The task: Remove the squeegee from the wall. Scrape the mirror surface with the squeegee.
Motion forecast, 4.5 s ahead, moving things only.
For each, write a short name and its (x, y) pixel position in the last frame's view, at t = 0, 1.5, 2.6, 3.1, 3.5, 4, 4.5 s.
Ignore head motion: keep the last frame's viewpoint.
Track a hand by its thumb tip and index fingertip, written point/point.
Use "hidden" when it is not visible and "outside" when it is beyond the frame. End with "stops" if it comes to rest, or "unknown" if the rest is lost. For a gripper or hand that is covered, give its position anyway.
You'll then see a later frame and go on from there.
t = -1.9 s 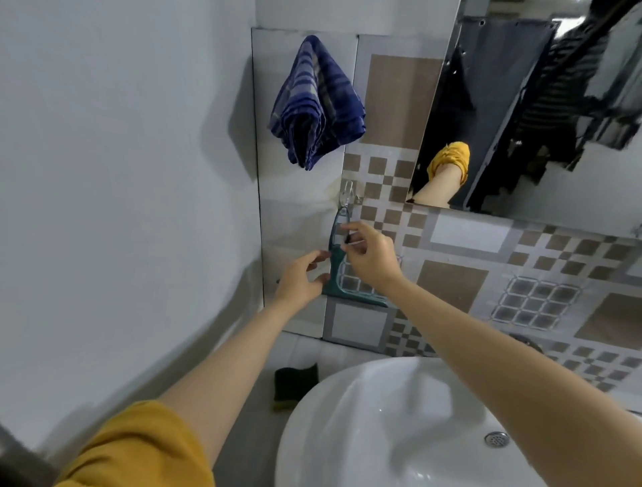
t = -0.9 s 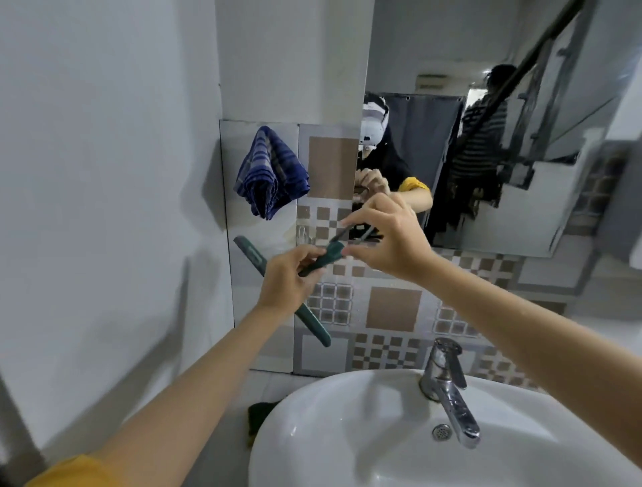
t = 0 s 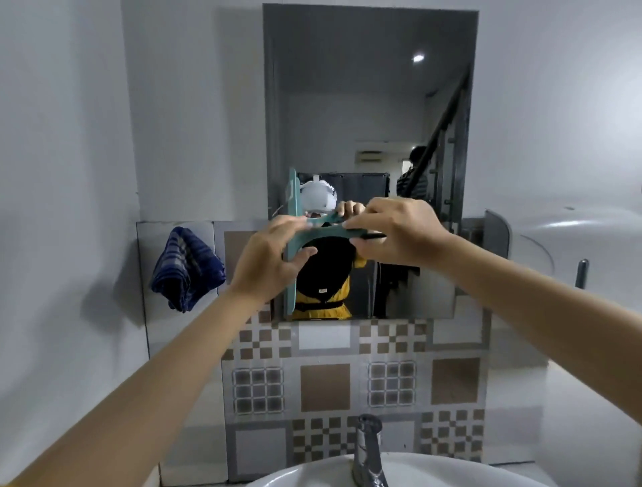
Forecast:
teal squeegee: (316, 233) (309, 56) (435, 63) (455, 94) (424, 118) (347, 123) (315, 132)
left hand: (314, 248)/(308, 225) (284, 250)/(273, 189) (283, 226)/(275, 194) (264, 250)/(268, 195) (271, 243)/(270, 190) (277, 244)/(273, 200) (272, 253)/(272, 206)
right hand: (354, 238)/(349, 227) (340, 54)/(328, 41) (462, 77)/(459, 59) (467, 111)/(469, 114) (422, 131)/(434, 126) (338, 143)/(343, 143) (315, 159)/(320, 156)

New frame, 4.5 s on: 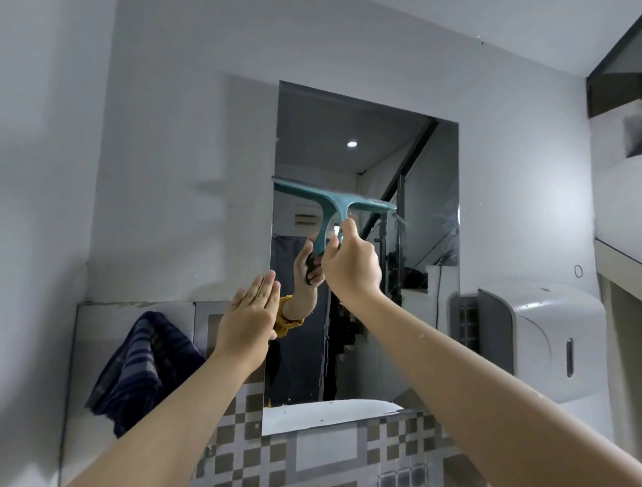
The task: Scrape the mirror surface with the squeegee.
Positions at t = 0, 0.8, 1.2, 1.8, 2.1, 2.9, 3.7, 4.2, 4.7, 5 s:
teal squeegee: (342, 208) (382, 229) (413, 237) (448, 254) (451, 267) (406, 288) (325, 288) (333, 297) (364, 300) (404, 311)
left hand: (268, 341)/(273, 282) (277, 355)/(273, 291) (272, 346)/(271, 291) (266, 361)/(268, 294) (277, 351)/(271, 292) (277, 361)/(273, 294) (264, 392)/(266, 323) (265, 408)/(263, 344) (267, 401)/(261, 345) (268, 398)/(261, 342)
right hand: (338, 235)/(340, 231) (405, 259)/(402, 239) (438, 269)/(434, 250) (471, 284)/(467, 268) (462, 299)/(463, 287) (397, 300)/(401, 301) (319, 321)/(325, 314) (342, 337)/(346, 316) (392, 346)/(389, 320) (433, 349)/(428, 332)

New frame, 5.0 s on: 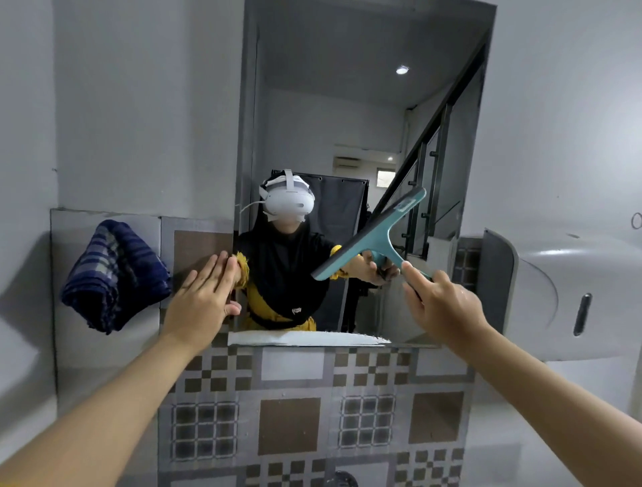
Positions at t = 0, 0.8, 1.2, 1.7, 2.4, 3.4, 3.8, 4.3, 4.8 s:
teal squeegee: (383, 245) (429, 284) (405, 315) (348, 309) (285, 321) (216, 346) (220, 362) (232, 368) (240, 392)
left hand: (235, 314)/(230, 263) (232, 312)/(228, 265) (231, 319)/(230, 267) (227, 335)/(231, 279) (226, 344)/(229, 286) (186, 353)/(196, 291) (178, 360)/(190, 299) (176, 360)/(181, 303) (180, 358)/(182, 301)
right hand: (407, 287)/(408, 269) (437, 328)/(439, 308) (404, 335)/(407, 331) (355, 336)/(356, 337) (293, 338)/(297, 337) (222, 367)/(230, 362) (224, 392)/(236, 380) (232, 405)/(254, 382) (246, 418)/(262, 398)

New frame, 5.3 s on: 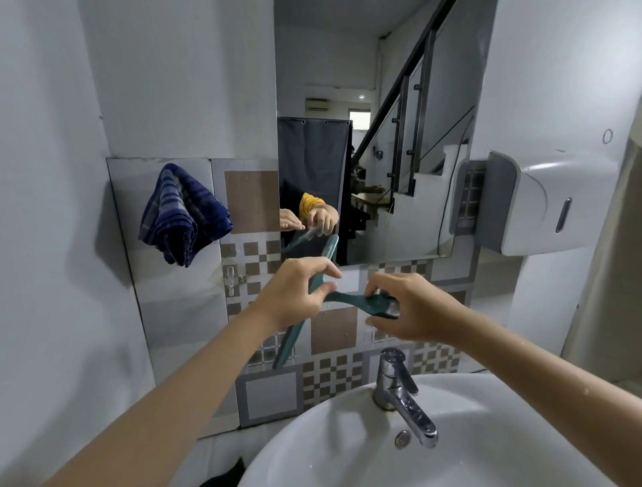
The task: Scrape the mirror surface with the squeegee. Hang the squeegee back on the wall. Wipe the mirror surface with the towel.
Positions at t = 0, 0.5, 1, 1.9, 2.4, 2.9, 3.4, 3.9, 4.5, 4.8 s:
teal squeegee: (334, 296) (306, 306) (251, 335) (236, 369) (239, 351) stops
blue plaid towel: (183, 215) (183, 215) (183, 215) (183, 215) (183, 215) (180, 218) (177, 201) (233, 199) (358, 224) (378, 238)
left hand: (338, 287)/(343, 274) (323, 300)/(333, 282) (260, 330)/(256, 307) (237, 368)/(232, 350) (170, 212)/(164, 205) (164, 170)/(165, 172) (169, 143)/(160, 129) (247, 119)/(259, 113) (373, 158)/(387, 152) (379, 183)/(388, 181)
right hand: (368, 318)/(364, 299) (349, 278)/(347, 253) (270, 293)/(274, 247) (242, 335)/(238, 296) (226, 210)/(225, 193) (189, 186)/(183, 169) (187, 155)/(180, 135) (272, 160)/(281, 126) (399, 201)/(384, 172) (389, 215)/(391, 191)

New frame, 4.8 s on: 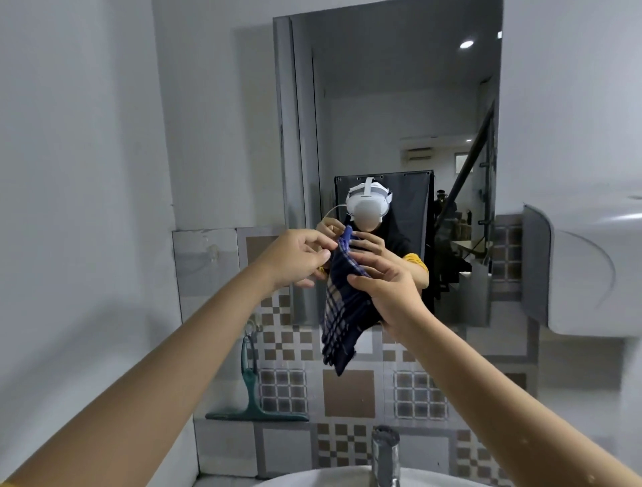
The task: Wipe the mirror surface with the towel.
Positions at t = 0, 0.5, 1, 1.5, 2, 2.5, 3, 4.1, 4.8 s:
blue plaid towel: (346, 301) (318, 303) (305, 273) (320, 93) (293, 69) (294, 67) (342, 47) (364, 98) (358, 123)
left hand: (328, 250)/(340, 248) (313, 246)/(312, 245) (304, 213)/(313, 207) (282, 146)/(275, 118) (294, 196)/(270, 131) (292, 217)/(283, 148) (297, 203)/(279, 133) (307, 237)/(288, 170) (296, 254)/(286, 192)
right hand: (347, 280)/(344, 257) (329, 268)/(314, 258) (318, 247)/(319, 220) (304, 106)/(316, 46) (278, 65)/(287, 19) (264, 71)/(273, 31) (312, 50)/(325, 8) (333, 89)/(364, 59) (336, 134)/(338, 99)

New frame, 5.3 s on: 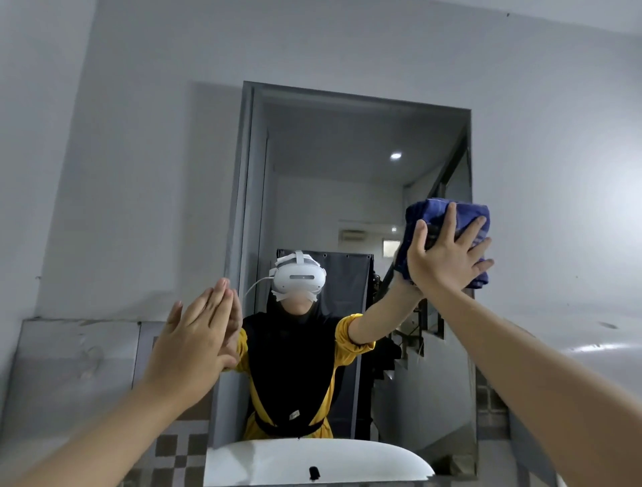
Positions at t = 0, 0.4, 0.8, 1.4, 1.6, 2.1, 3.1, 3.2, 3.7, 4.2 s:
blue plaid towel: (443, 243) (331, 244) (259, 262) (419, 289) (441, 310) (319, 316) (426, 368) (446, 380) (382, 413) (267, 387)
left hand: (230, 374)/(227, 293) (212, 452)/(212, 335) (208, 454)/(215, 347) (210, 441)/(217, 340) (212, 438)/(216, 343) (214, 479)/(216, 383) (216, 467)/(213, 413) (217, 467)/(214, 412) outside/(208, 418) (194, 481)/(188, 415)
right hand: (420, 224)/(450, 207) (297, 238)/(327, 209) (226, 283)/(235, 242) (390, 293)/(409, 256) (417, 302)/(443, 275) (283, 317)/(310, 282) (399, 377)/(415, 336) (419, 378)/(444, 345) (354, 399)/(391, 380) (227, 391)/(255, 354)

